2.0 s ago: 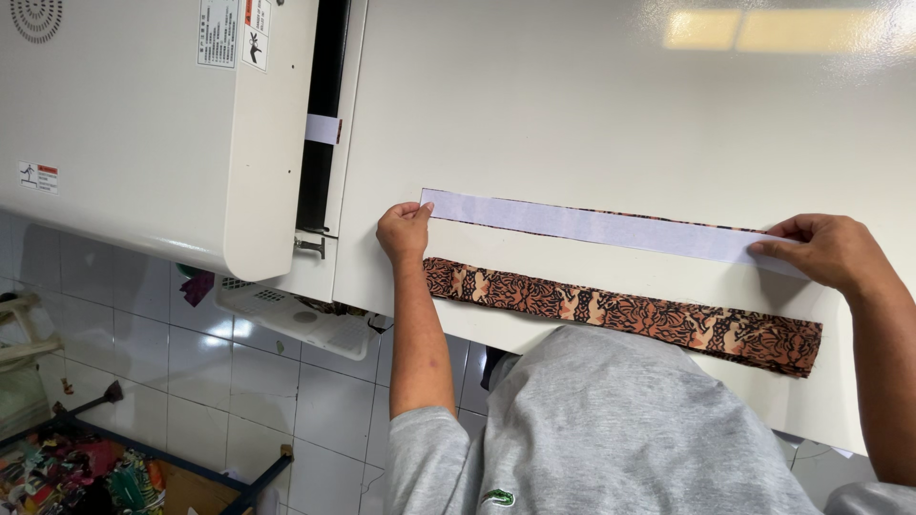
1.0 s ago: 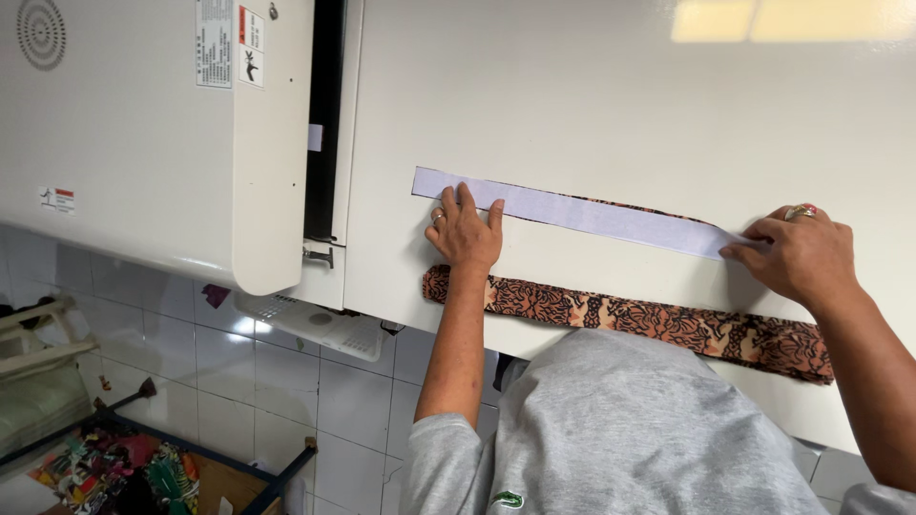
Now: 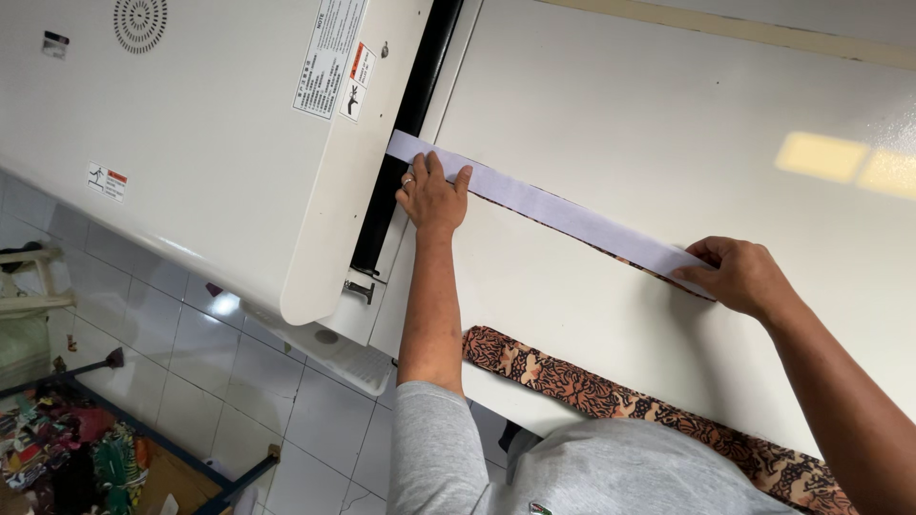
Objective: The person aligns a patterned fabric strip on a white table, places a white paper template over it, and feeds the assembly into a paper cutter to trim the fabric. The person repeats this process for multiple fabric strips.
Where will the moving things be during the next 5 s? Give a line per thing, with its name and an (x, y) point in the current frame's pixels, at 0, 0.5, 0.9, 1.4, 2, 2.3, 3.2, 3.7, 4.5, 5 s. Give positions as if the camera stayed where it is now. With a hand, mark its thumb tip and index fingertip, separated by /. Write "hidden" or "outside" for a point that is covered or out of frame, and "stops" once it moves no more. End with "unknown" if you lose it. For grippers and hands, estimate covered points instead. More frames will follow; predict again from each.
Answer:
white paper strip: (551, 210) (527, 195) (515, 190) (517, 192) (520, 190) (518, 191) (502, 180) (497, 180) (479, 177) (472, 179)
patterned fabric strip: (555, 229) (544, 221) (549, 225) (560, 231) (542, 227) (534, 227) (494, 206) (485, 204) (489, 210) (476, 206)
left hand: (468, 169)/(430, 155) (453, 154)/(410, 144) (467, 197)/(458, 201) (494, 187)/(499, 196) (497, 185)/(498, 194) (505, 190)/(503, 198) (518, 199)/(517, 202) (519, 198)/(517, 202) (470, 187)/(461, 185) (446, 178)/(433, 183)
right hand: (678, 275)/(691, 259) (654, 257)/(668, 243) (651, 244)/(661, 233) (639, 243)/(653, 229) (627, 240)/(636, 233) (618, 237)/(626, 230) (592, 232)/(602, 219) (584, 223)/(593, 216) (568, 218)/(586, 214) (557, 217)/(575, 213)

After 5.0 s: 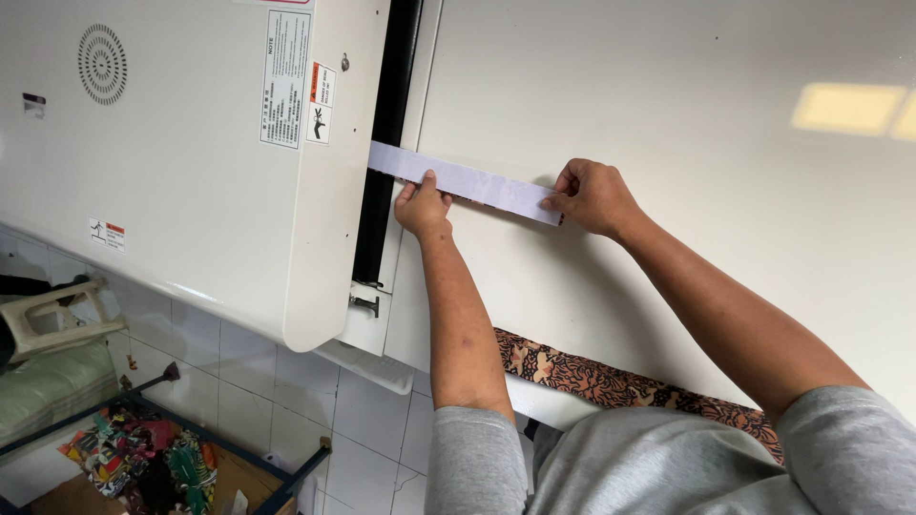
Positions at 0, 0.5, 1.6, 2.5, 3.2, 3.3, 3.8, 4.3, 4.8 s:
white paper strip: (451, 179) (441, 168) (397, 223) stops
patterned fabric strip: (465, 199) (447, 169) hidden hidden hidden hidden hidden hidden hidden
patterned fabric strip: (644, 393) (644, 393) (644, 393) (644, 393) (666, 413) (669, 419) (691, 491) (632, 512) (656, 348)
left hand: (430, 175)/(418, 181) (481, 191)/(458, 174) (478, 344)/(445, 332) (458, 348)/(446, 343) (459, 367)/(454, 358) (462, 368)/(457, 357) (493, 425)/(490, 412) outside/(581, 514) (458, 285)/(443, 281)
right hand: (546, 204)/(565, 198) (541, 202)/(557, 193) (793, 477)/(786, 448) (758, 501)/(769, 473) outside/(745, 511) outside/(749, 509) outside outside/(619, 511) (854, 412)/(866, 404)

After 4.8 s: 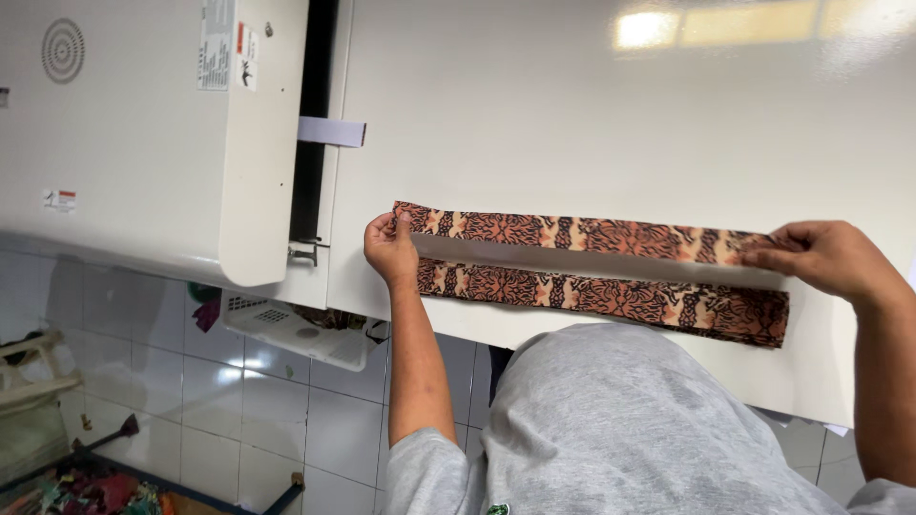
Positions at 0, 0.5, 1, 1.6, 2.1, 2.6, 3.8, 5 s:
patterned fabric strip: (580, 235) (587, 214) (590, 221) stops
white paper strip: hidden hidden hidden hidden (783, 202) (589, 283) (598, 227) (591, 224)
left hand: (405, 212)/(392, 213) (459, 215)/(412, 202) (442, 243)/(400, 231) (452, 254)/(419, 240) (598, 307)/(601, 265) (442, 250)/(445, 245) (414, 222)/(404, 225) (415, 223)/(412, 223)
right hand: (753, 259)/(764, 255) (682, 254)/(725, 209) outside outside (789, 249)/(777, 234) (720, 318)/(730, 315) (747, 230)/(773, 229) (753, 222)/(773, 206)

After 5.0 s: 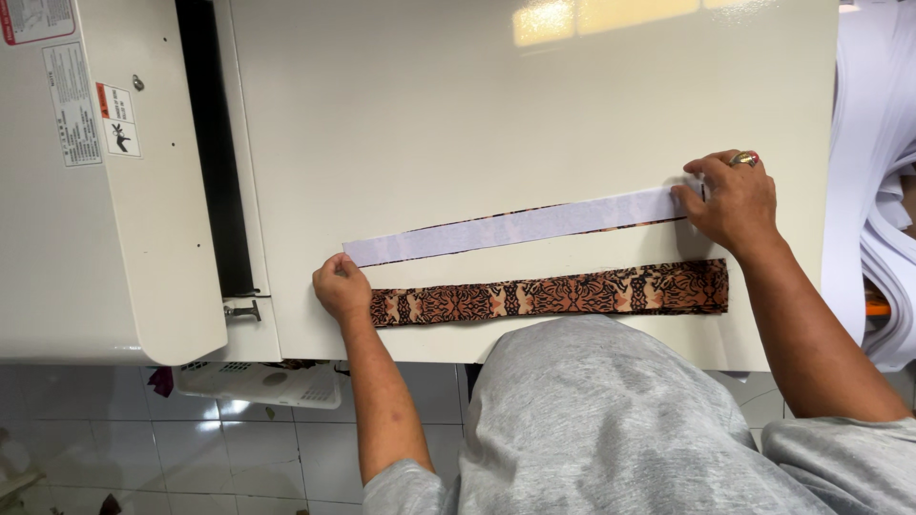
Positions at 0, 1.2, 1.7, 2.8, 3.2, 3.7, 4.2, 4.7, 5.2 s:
patterned fabric strip: (527, 226) (408, 208) (376, 196) (371, 193) (366, 195) (354, 197) (345, 197) (336, 199) (328, 199)
white paper strip: (522, 226) (395, 193) (350, 184) (334, 182) (327, 184) (322, 185) (315, 186) (307, 187) (301, 188)
left hand: (348, 258)/(346, 258) (310, 206)/(277, 204) (267, 198)/(236, 202) (301, 197)/(306, 199) (298, 200)/(300, 209) (306, 198)/(305, 208) stops
right hand: (673, 195)/(688, 176) (540, 188)/(558, 180) (477, 178)/(495, 172) (439, 174)/(452, 165) (433, 173)/(446, 172) (423, 179)/(435, 172) (415, 171)/(424, 169) (409, 179)/(416, 167) (398, 184)/(407, 165)

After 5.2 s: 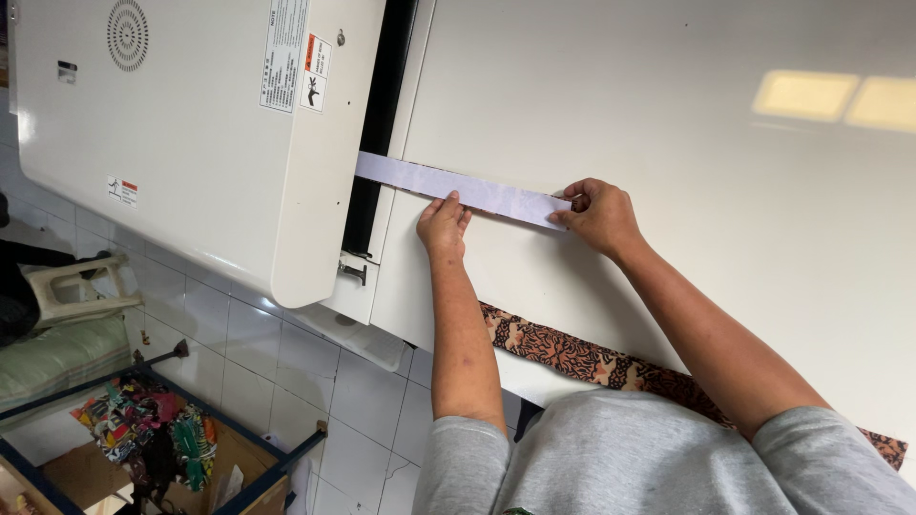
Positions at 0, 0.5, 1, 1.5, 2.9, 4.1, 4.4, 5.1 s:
patterned fabric strip: (479, 210) (466, 208) (453, 179) (446, 182) (456, 276) stops
white paper strip: (458, 189) (452, 187) (446, 182) (440, 182) (390, 222) stops
patterned fabric strip: (644, 376) (644, 376) (644, 376) (644, 376) (644, 376) (594, 403) (625, 328) (642, 310)
left hand: (455, 195)/(447, 197) (466, 197)/(417, 201) (513, 205)/(469, 184) (509, 206)/(473, 184) (456, 331)/(449, 328) (424, 362)/(423, 354) (440, 282)/(437, 279) (539, 326)/(493, 288)
right hand: (553, 221)/(568, 203) (543, 216)/(558, 199) (537, 211)/(554, 190) (523, 245)/(519, 208) (729, 318)/(756, 297) (671, 438)/(685, 432) (811, 392)/(823, 384) (731, 452)/(788, 403)

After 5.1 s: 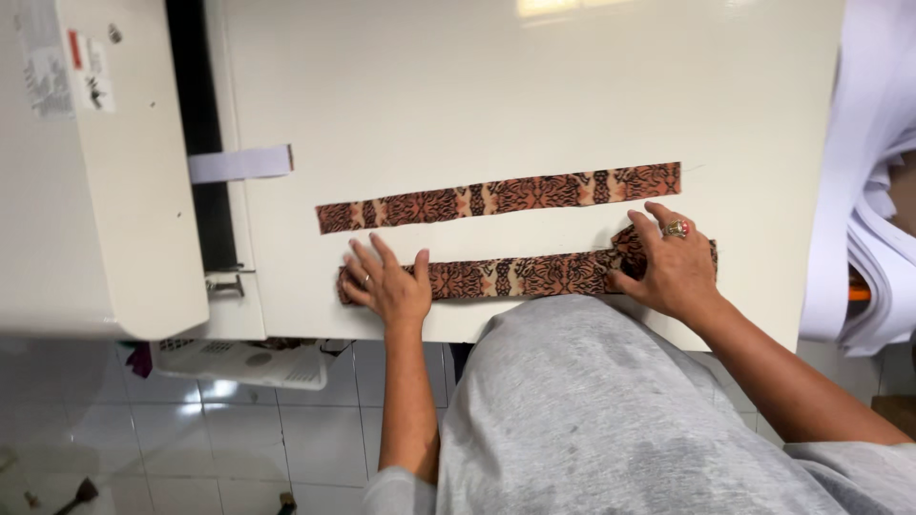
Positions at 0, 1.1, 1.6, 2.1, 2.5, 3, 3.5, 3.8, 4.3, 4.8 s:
patterned fabric strip: (498, 197) (498, 197) (498, 197) (498, 197) (498, 197) (498, 197) (498, 197) (498, 197) (498, 197) (462, 162)
white paper strip: hidden hidden hidden (537, 256) (511, 227) (514, 200) (510, 194) (502, 189) (503, 191) (467, 179)
left hand: (423, 248)/(369, 233) (413, 238)/(368, 228) (473, 236)/(436, 215) (446, 231)/(478, 228) (349, 231)/(354, 232) (326, 223)/(328, 222) (324, 216)/(323, 221) (321, 215)/(321, 224) (320, 210)/(316, 223) (384, 191)/(349, 185)
right hand: (616, 276)/(635, 212) (808, 231)/(835, 227) (761, 232)/(762, 206) (621, 275)/(609, 239) (655, 224)/(665, 225) (669, 189)/(677, 190) (657, 175)/(672, 175) (648, 173)/(670, 176) (640, 183)/(674, 175) (601, 172)/(619, 155)

